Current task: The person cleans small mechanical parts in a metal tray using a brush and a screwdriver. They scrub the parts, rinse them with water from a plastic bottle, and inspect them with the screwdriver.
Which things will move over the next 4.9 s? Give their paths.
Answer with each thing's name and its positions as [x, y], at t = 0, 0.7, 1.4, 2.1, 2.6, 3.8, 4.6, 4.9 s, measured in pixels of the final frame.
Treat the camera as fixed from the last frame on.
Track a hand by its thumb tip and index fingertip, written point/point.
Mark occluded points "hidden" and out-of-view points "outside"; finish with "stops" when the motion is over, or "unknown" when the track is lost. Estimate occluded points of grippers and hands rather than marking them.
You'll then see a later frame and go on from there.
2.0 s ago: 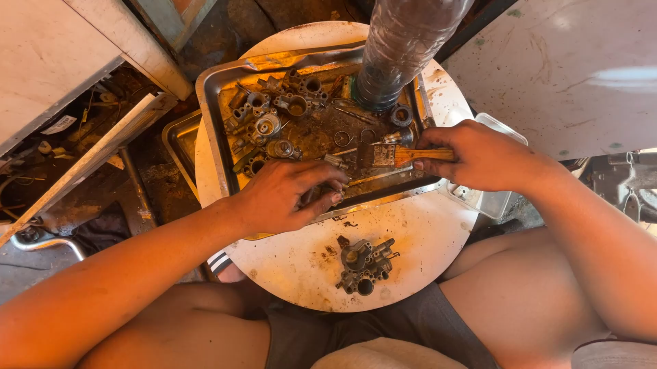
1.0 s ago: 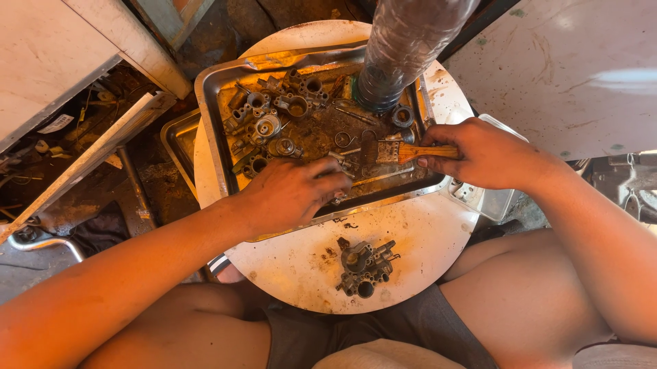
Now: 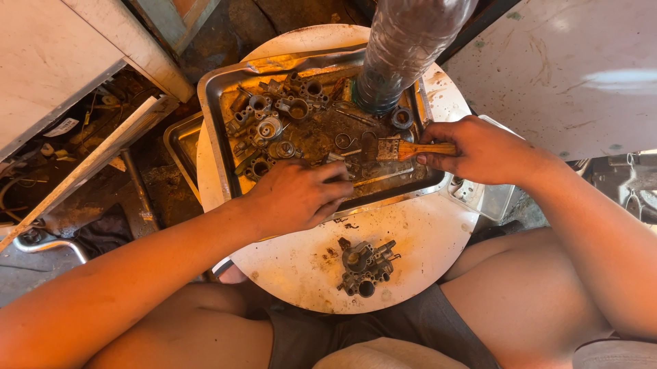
wooden-handled paintbrush: [403, 150] [405, 147] [399, 174] [396, 172] [395, 173] [376, 173] [369, 177] [369, 177]
left hand: [338, 201]/[349, 193] [331, 191]/[352, 186] [341, 191]/[349, 186] [344, 190]/[352, 184] [344, 180]/[354, 176] [322, 194]/[349, 168] [321, 196]/[328, 166] [323, 183]/[327, 158]
right hand: [427, 161]/[423, 152] [427, 160]/[423, 151] [415, 178]/[406, 166] [411, 176]/[403, 164] [413, 176]/[401, 164] [390, 176]/[374, 157] [356, 170]/[349, 174] [358, 159]/[350, 156]

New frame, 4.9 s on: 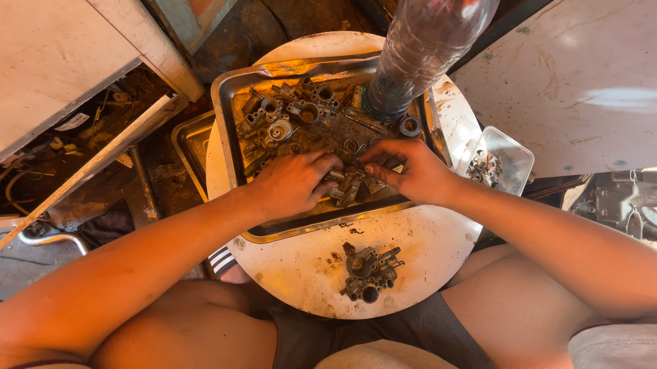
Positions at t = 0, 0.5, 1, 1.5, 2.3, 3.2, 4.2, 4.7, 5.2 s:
grimy carburetor body: [347, 182] [347, 182] [348, 182] [353, 182] [366, 184] [353, 174] [363, 169] [352, 172] [348, 171]
grimy carburetor with open ports: [277, 162] [277, 162] [277, 162] [277, 162] [277, 162] [297, 182] [293, 200] stops
left hand: [333, 186]/[337, 162] [331, 183]/[338, 163] [320, 198]/[339, 166] [331, 200]/[342, 156] [348, 216]/[360, 186] [278, 203]/[307, 164] [371, 188]/[367, 140] [357, 201]/[362, 156] [351, 201]/[360, 154]
right hand: [369, 164]/[361, 160] [369, 166]/[366, 162] [362, 187]/[354, 163] [363, 187]/[361, 166] [374, 190]/[376, 179] [396, 160]/[391, 148] [416, 167]/[403, 147] [415, 151]/[404, 136] [406, 154]/[395, 154]

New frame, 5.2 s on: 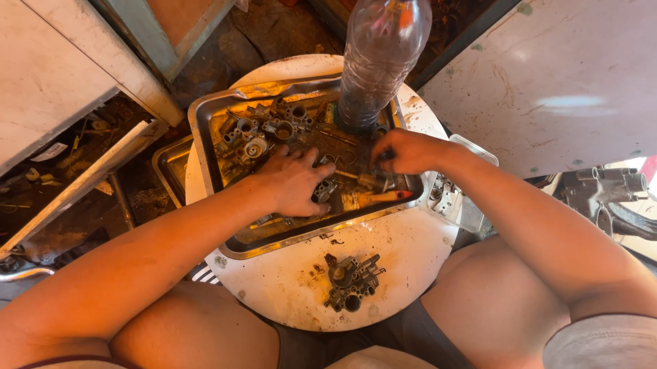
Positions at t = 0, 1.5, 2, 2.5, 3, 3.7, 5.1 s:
left hand: [326, 213]/[333, 168] [323, 213]/[311, 166] [319, 213]/[334, 167] [319, 212]/[334, 167] [301, 207]/[317, 158] stops
right hand: [377, 165]/[367, 166] [371, 152]/[370, 150] [391, 156]/[386, 150] [369, 157]/[363, 153] [324, 185]/[316, 183] [318, 185]/[316, 188] [319, 191]/[323, 192]

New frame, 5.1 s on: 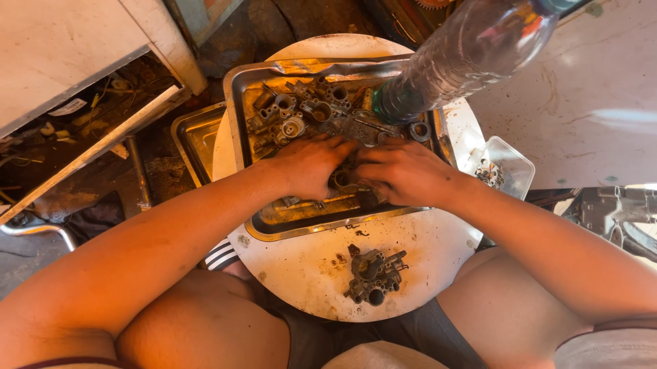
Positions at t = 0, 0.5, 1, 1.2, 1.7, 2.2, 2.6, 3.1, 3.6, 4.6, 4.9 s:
carburetor with round silver cap: [283, 119] [283, 119] [283, 119] [283, 119] [281, 118] [209, 57] [230, 63] [433, 204] [443, 176] [419, 168] [400, 131]
left hand: [336, 194]/[358, 143] [338, 191]/[358, 144] [302, 132]/[302, 79] [300, 165]/[276, 98] [303, 143]/[271, 105] [139, 21]/[234, 51] [141, 15]/[262, 57] [439, 229]/[511, 237] [464, 213]/[494, 135] [501, 210]/[429, 141] [459, 165]/[421, 90]
right hand: [363, 181]/[367, 182] [362, 180]/[362, 179] [355, 184]/[368, 183] [349, 179]/[367, 183] [370, 188]/[372, 170] [387, 171]/[387, 150] [390, 175]/[383, 153] [508, 300]/[468, 162] [529, 176]/[466, 142] [496, 151]/[424, 167] [485, 163]/[418, 141]

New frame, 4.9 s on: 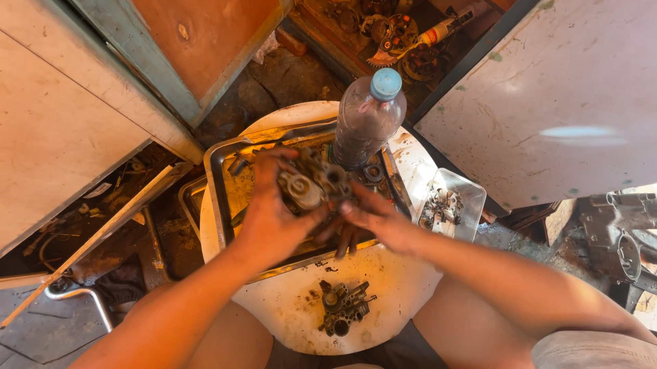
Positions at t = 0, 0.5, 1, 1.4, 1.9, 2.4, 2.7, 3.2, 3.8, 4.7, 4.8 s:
screwdriver handle: hidden [359, 195] [367, 191] [373, 191] [458, 147] [440, 150] [433, 153] [426, 174] [430, 164] [291, 260] [293, 258]
metal screwdriver shaft: hidden [316, 193] [317, 193] [327, 191] [410, 188] [366, 185] [364, 185] [357, 189] [358, 183] [352, 207] [343, 206]
carburetor with round silver cap: [311, 184] [258, 163] [255, 169] [264, 177] [294, 190] [294, 195] [293, 196] [290, 189] [286, 188] [195, 230] [187, 235]
left hand: [333, 208]/[297, 159] [282, 181]/[240, 151] [270, 182]/[231, 160] [286, 190]/[253, 165] [299, 213]/[287, 178] [307, 218]/[291, 183] [309, 219]/[290, 184] [304, 213]/[284, 178] [302, 206]/[280, 173] [223, 238]/[192, 219] [215, 241]/[181, 222]
right hand: [341, 207]/[323, 190] [367, 227]/[355, 213] [373, 200]/[368, 183] [371, 202]/[369, 183] [460, 152]/[451, 125] [438, 153]/[439, 137] [430, 158]/[433, 141] [418, 183]/[435, 164] [424, 175]/[426, 152] [302, 260]/[284, 247] [286, 250]/[269, 242]

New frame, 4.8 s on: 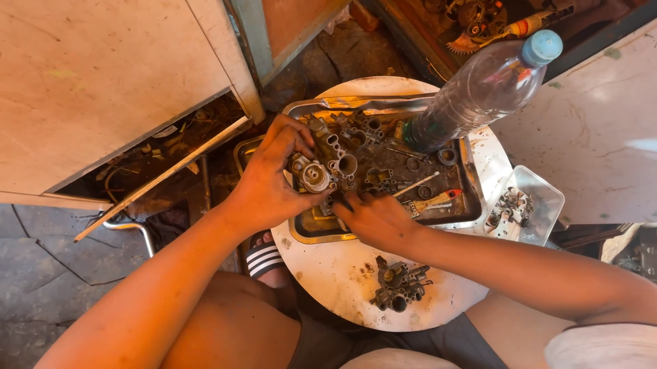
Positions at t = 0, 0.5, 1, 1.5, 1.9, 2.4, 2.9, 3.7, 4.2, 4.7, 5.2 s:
screwdriver handle: [365, 225] [383, 217] [403, 207] [436, 183] [489, 144] [548, 184] outside [493, 157] [488, 163] [483, 166] [470, 186]
metal screwdriver shaft: [416, 184] [409, 150] [480, 188] [446, 189] [419, 189] [484, 188] [455, 117] [422, 129] [437, 181] [476, 229] hidden
carburetor with round silver cap: [321, 169] [303, 177] [321, 189] [333, 203] [335, 196] [338, 181] stops
grimy carburetor with open ports: [334, 201] [329, 168] [324, 138] stops
left hand: [330, 185]/[307, 158] [316, 190]/[289, 165] [325, 213]/[313, 180] [330, 228]/[319, 198] [392, 207]/[396, 161] [482, 190]/[470, 203] [443, 146]/[438, 162] [447, 139]/[456, 131] [457, 173]/[493, 175] [490, 198]/[497, 193] [475, 185]/[490, 166]
right hand: [357, 216]/[342, 205] [352, 179]/[353, 184] [413, 222]/[391, 192] [433, 196]/[419, 169] [470, 160]/[471, 130] [522, 173]/[531, 165] outside [472, 166]/[477, 141] [474, 168]/[478, 149] [472, 165]/[468, 151] [446, 195]/[443, 174]

